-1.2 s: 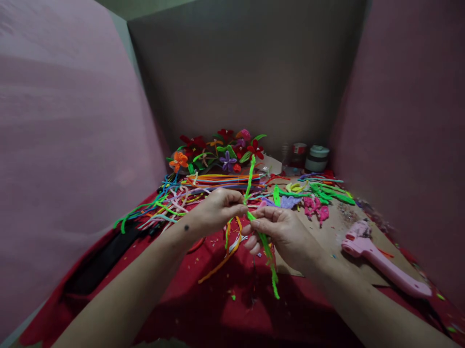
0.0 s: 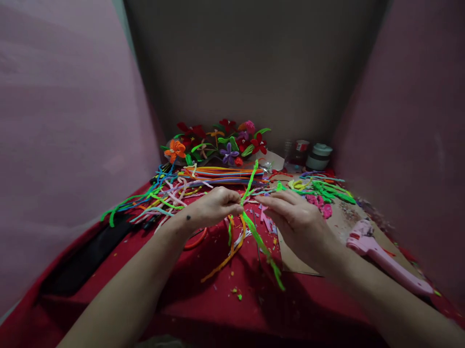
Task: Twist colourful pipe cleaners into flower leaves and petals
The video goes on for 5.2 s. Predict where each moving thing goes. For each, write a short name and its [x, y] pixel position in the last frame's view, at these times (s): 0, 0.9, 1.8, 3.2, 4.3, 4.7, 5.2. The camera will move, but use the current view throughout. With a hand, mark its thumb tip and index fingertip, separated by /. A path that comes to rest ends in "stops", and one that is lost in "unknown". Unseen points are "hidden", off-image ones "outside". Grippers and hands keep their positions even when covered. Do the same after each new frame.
green pipe cleaner leaf: [248, 217] [260, 225] [273, 219] [263, 215] [263, 207] stops
left hand: [244, 210]/[238, 217] [255, 206]/[253, 213] [267, 195]/[265, 200] [269, 206]/[259, 216] [255, 192]/[248, 187] [262, 212]/[266, 215] [258, 213]/[262, 214]
right hand: [266, 212]/[253, 210] [254, 217]/[260, 228] [261, 209]/[263, 211] [260, 221]/[260, 224] [265, 217]/[267, 222] [263, 216]/[269, 221] [267, 218]/[269, 219]

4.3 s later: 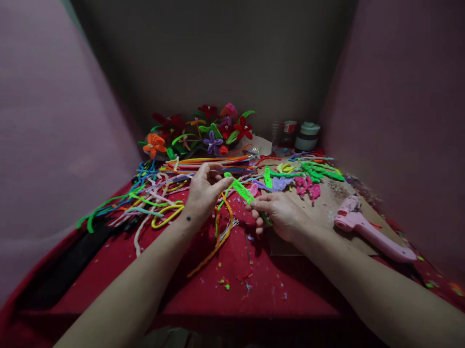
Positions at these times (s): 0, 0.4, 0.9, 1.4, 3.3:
red-handled scissors: [185, 213] [185, 213] [185, 213] hidden [159, 232]
left hand: [236, 180]/[229, 175] [245, 201]/[250, 203] [241, 201]/[245, 202] [233, 209]/[238, 212] [154, 228]/[160, 216]

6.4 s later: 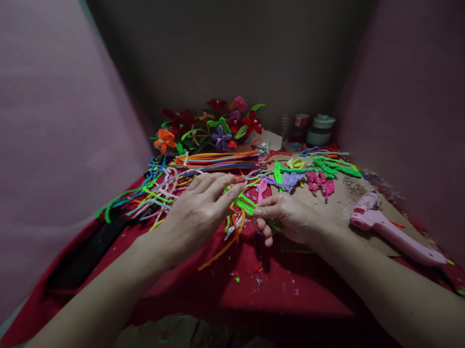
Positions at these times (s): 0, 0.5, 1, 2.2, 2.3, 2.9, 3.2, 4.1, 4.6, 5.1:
green pipe cleaner leaf: [246, 205] [249, 212] [241, 207] [240, 201] [239, 201] [239, 201] [242, 200] [238, 197] [249, 210] [250, 213]
left hand: [229, 205]/[239, 190] [241, 210]/[236, 214] [234, 188]/[228, 197] [229, 176]/[219, 189] [227, 175]/[216, 189] [224, 176]/[217, 193] [235, 186]/[239, 196] [239, 188]/[236, 206] [247, 212]/[252, 204] [247, 212]/[245, 219]

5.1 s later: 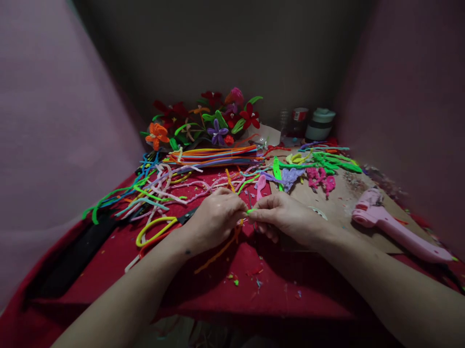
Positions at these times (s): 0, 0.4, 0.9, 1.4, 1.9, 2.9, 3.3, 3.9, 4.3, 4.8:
green pipe cleaner leaf: [248, 212] [247, 199] [248, 199] [248, 199] [252, 205] [243, 200] [243, 201] [243, 200] [244, 200] [250, 205]
left hand: [246, 211]/[243, 218] [240, 203]/[240, 207] [241, 204]/[243, 207] [243, 202]/[243, 206] [247, 213]/[248, 220] [238, 202]/[238, 207] [239, 201]/[240, 205] [238, 200]/[238, 202] [240, 201]/[240, 204] [246, 210]/[246, 210]
right hand: [249, 216]/[260, 228] [254, 199]/[257, 206] [251, 204]/[253, 203] [253, 204]/[257, 208] [256, 211]/[256, 217] [255, 203]/[247, 207] [258, 204]/[253, 209] [258, 211]/[249, 218] [258, 212]/[251, 217] [259, 204]/[257, 205]

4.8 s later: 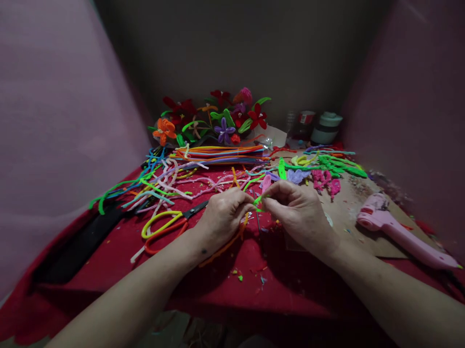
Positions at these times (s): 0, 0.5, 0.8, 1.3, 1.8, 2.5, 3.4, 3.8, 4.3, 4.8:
green pipe cleaner leaf: [257, 202] [252, 192] [252, 200] [263, 210] [255, 194] [262, 217] [241, 182] [245, 184] [251, 188] [254, 196]
left hand: [253, 207]/[253, 207] [250, 195]/[246, 208] [249, 201]/[246, 211] [255, 211]/[257, 216] [251, 200]/[252, 205] [253, 214]/[257, 220] [258, 193]/[255, 201] [267, 198]/[260, 205] [261, 184]/[257, 189] [257, 174]/[255, 175]
right hand: [266, 201]/[264, 202] [267, 201]/[263, 201] [259, 207]/[253, 213] [264, 207]/[267, 207] [261, 207]/[262, 211] [267, 214]/[267, 212] [261, 201]/[265, 220] [258, 207]/[261, 218] [254, 205]/[261, 224] [253, 209]/[261, 222]

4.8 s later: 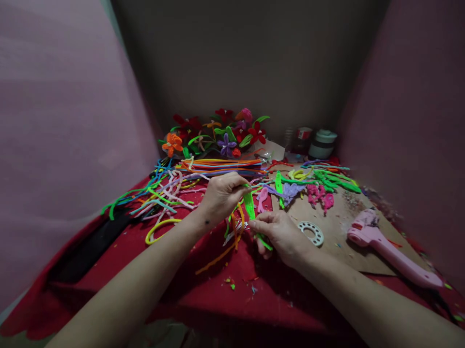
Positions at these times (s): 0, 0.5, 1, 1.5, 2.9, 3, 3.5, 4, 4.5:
green pipe cleaner leaf: [250, 208] [251, 198] [245, 193] [247, 190] [277, 184] stops
long orange pipe cleaner: [230, 247] [230, 247] [230, 247] [230, 247] [230, 247] [230, 247] [230, 247] [233, 235] [220, 210]
left hand: [251, 189]/[250, 189] [263, 203]/[254, 210] [249, 208]/[251, 204] [256, 199]/[247, 212] [193, 193]/[195, 195] [188, 210]/[191, 211] [184, 216]/[187, 219] [238, 214]/[240, 213] [213, 195]/[214, 197]
right hand: [247, 221]/[254, 233] [249, 213]/[255, 226] [264, 210]/[258, 210] [261, 213]/[260, 224] [253, 213]/[255, 226] [252, 218]/[252, 231] [246, 238]/[241, 243] stops

